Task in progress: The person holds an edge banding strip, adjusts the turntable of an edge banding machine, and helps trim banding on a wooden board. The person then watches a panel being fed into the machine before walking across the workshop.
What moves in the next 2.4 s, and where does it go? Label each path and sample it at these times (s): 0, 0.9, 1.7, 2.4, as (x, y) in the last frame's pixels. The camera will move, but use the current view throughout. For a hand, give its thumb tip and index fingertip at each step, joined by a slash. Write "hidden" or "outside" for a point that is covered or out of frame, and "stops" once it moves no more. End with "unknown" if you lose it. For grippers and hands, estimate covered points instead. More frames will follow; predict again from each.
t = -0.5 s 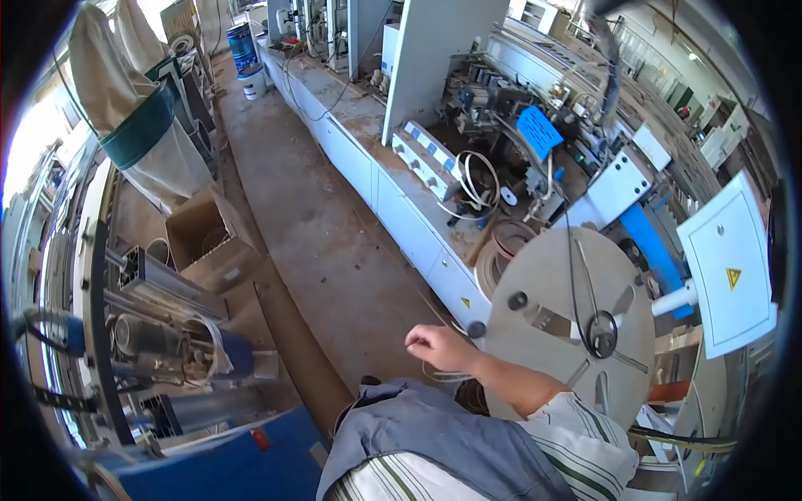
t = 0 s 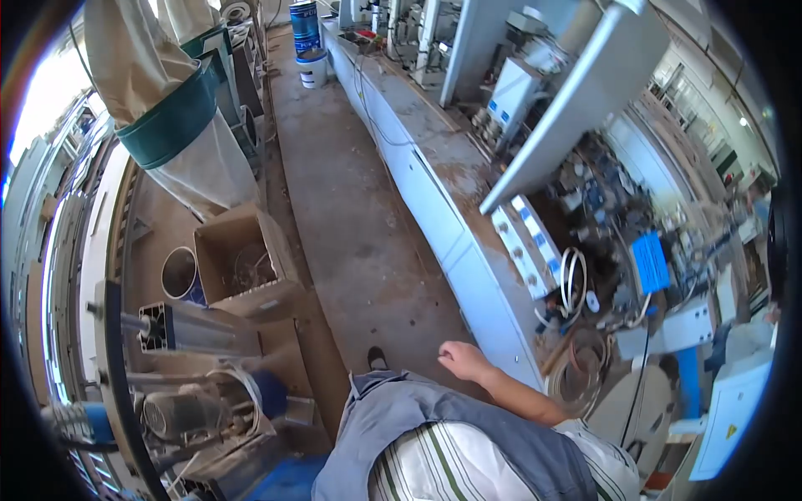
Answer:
left hand: (313, 405)/(316, 403) (289, 242)/(290, 239) (256, 98)/(258, 97) (259, 60)/(259, 60)
right hand: (442, 361)/(445, 358) (351, 99)/(354, 103) (332, 72)/(333, 75) (304, 42)/(305, 43)

